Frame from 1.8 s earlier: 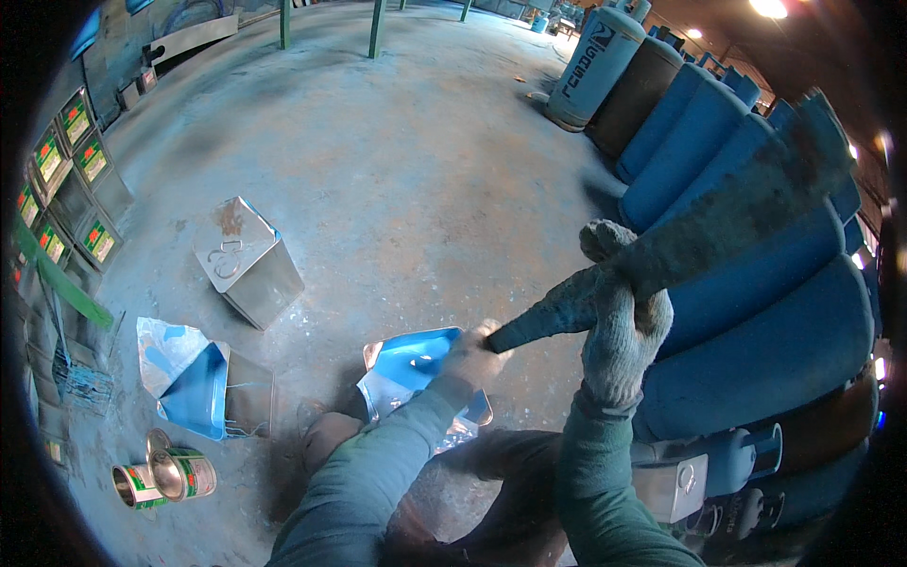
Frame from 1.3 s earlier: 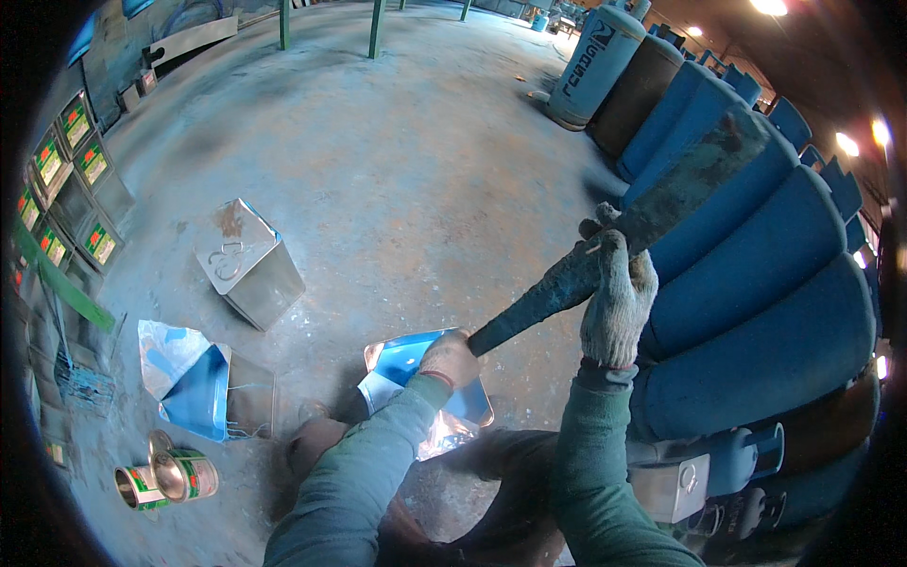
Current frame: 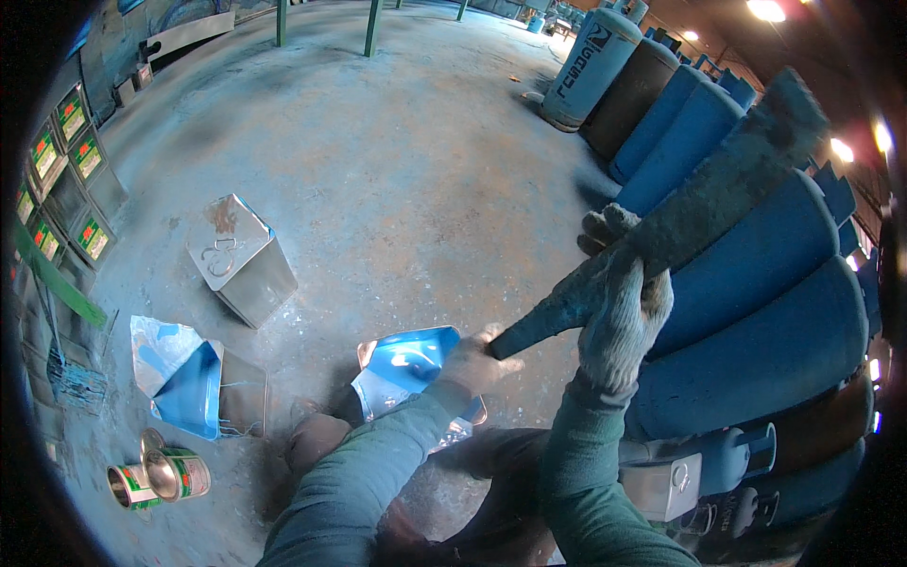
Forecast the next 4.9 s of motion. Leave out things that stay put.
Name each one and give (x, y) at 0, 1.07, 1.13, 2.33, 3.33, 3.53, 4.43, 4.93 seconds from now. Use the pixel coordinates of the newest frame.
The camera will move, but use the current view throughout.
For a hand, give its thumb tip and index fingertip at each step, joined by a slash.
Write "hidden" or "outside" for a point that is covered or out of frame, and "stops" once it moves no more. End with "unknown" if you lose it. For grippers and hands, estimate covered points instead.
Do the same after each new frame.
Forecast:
long flat paint-crusted stirring bar: (584, 295) (557, 280) (556, 278) (563, 288) (557, 295) (564, 294) (569, 295) (554, 283)
left hand: (514, 363)/(502, 338) (488, 377)/(476, 364) (482, 372)/(469, 359) (484, 342)/(472, 324) (489, 336)/(479, 323) (506, 363)/(494, 345) (510, 367)/(498, 351) (479, 343)/(465, 329)
right hand: (621, 252)/(612, 220) (595, 221)/(588, 201) (591, 222)/(583, 203) (617, 266)/(603, 228) (589, 280)/(579, 229) (602, 248)/(587, 215) (610, 246)/(592, 217) (610, 243)/(591, 216)

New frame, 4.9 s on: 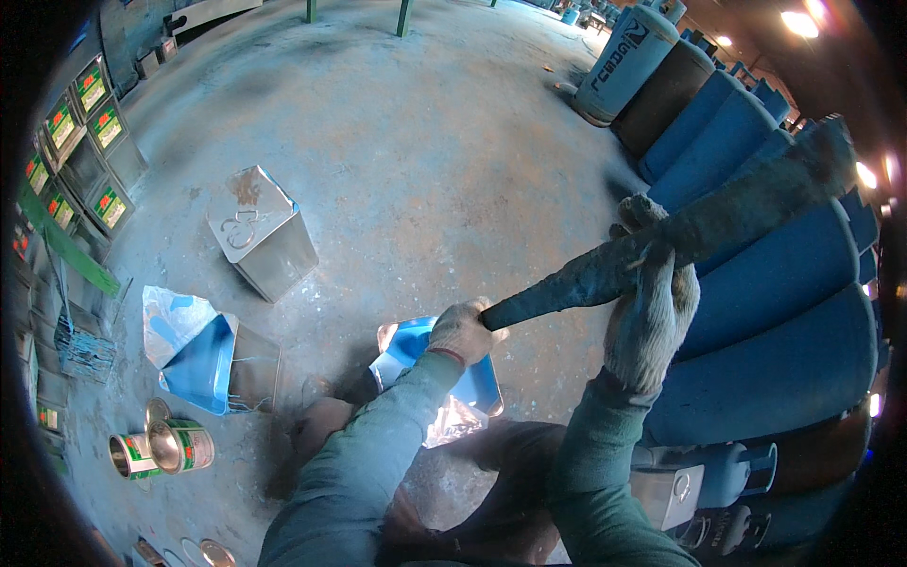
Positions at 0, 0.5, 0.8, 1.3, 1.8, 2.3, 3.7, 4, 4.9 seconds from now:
long flat paint-crusted stirring bar: (588, 279) (599, 286) (593, 277) (607, 290) (618, 296) (589, 290) (595, 306) (591, 301) (598, 309)
left hand: (503, 334)/(490, 318) (522, 373)/(509, 355) (499, 340)/(488, 323) (528, 370)/(517, 355) (520, 330)/(514, 312) (514, 368)/(500, 358) (522, 368)/(514, 361) (524, 326)/(513, 319) (531, 341)/(524, 323)
right hand: (656, 246)/(638, 216) (649, 227)/(637, 201) (655, 240)/(638, 209) (658, 231)/(642, 206) (707, 285)/(680, 234) (663, 222)/(646, 198) (686, 225)/(667, 202) (715, 281)/(682, 219) (676, 275)/(669, 226)

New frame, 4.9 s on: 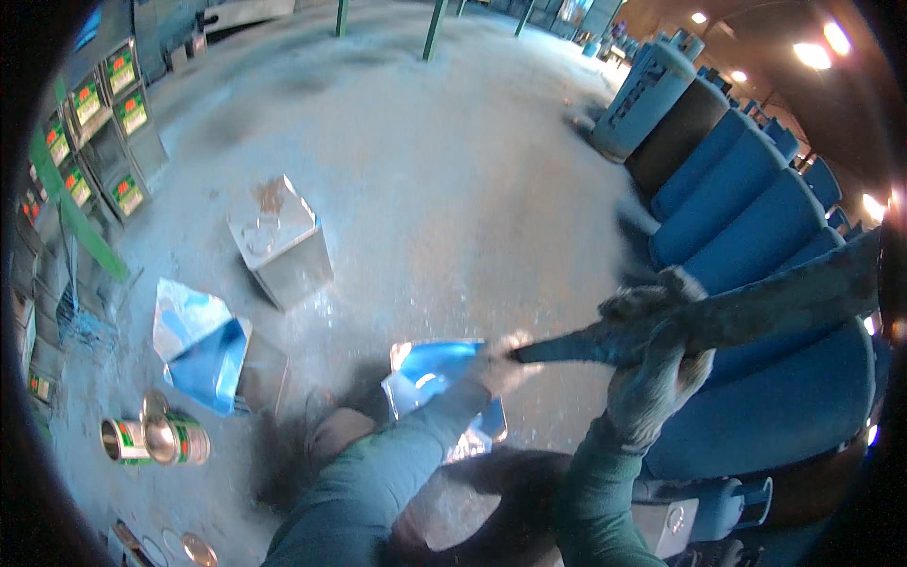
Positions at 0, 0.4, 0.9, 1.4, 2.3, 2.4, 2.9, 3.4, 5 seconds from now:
long flat paint-crusted stirring bar: (607, 342) (602, 320) (638, 359) (613, 319) (587, 321) (585, 324) (591, 316) (597, 332) (607, 331)
left hand: (539, 369)/(534, 352) (522, 394)/(507, 378) (543, 386)/(530, 343) (506, 369)/(507, 357) (513, 354)/(509, 340) (521, 349)/(516, 335) (505, 384)/(498, 369) (536, 377)/(533, 355) (539, 366)/(531, 359)
right hand: (680, 312)/(676, 267) (665, 264)/(657, 247) (731, 324)/(732, 289) (692, 276)/(682, 250) (653, 290)/(655, 251) (638, 304)/(644, 260) (655, 263)/(650, 241) (649, 300)/(648, 256) (683, 306)/(678, 256)

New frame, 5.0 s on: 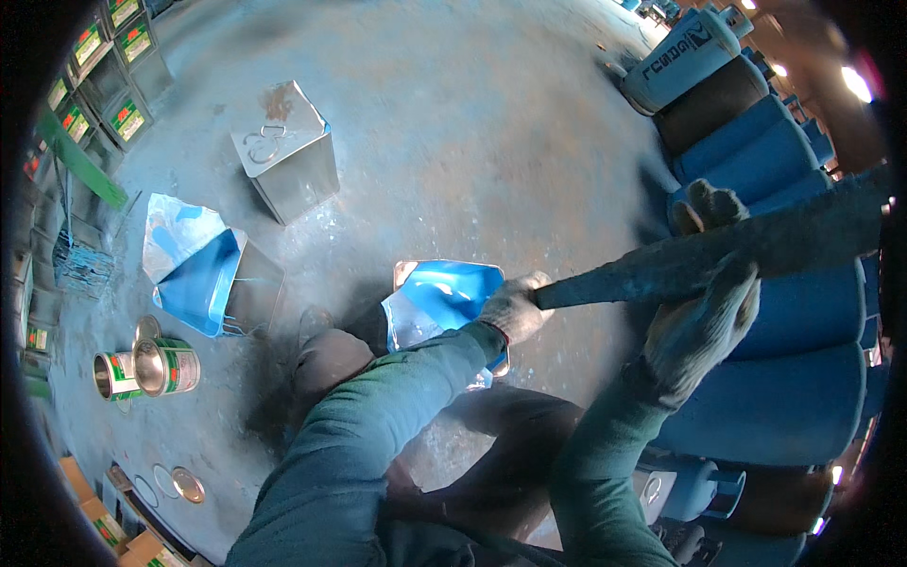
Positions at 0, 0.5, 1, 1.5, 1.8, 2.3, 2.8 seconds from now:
long flat paint-crusted stirring bar: (638, 275) (621, 253) (618, 271) (626, 279) (629, 279) (622, 287) (620, 286)
left hand: (552, 302)/(545, 293) (528, 284)/(523, 271) (523, 324)/(524, 312) (550, 304)/(543, 290) (541, 332)/(533, 314) (539, 284)/(530, 273) (541, 343)/(527, 323)
right hand: (741, 261)/(736, 206) (729, 253)/(704, 206) (739, 211)/(715, 177) (738, 251)/(723, 196) (742, 222)/(732, 189) (786, 344)/(771, 270) (749, 228)/(727, 193)

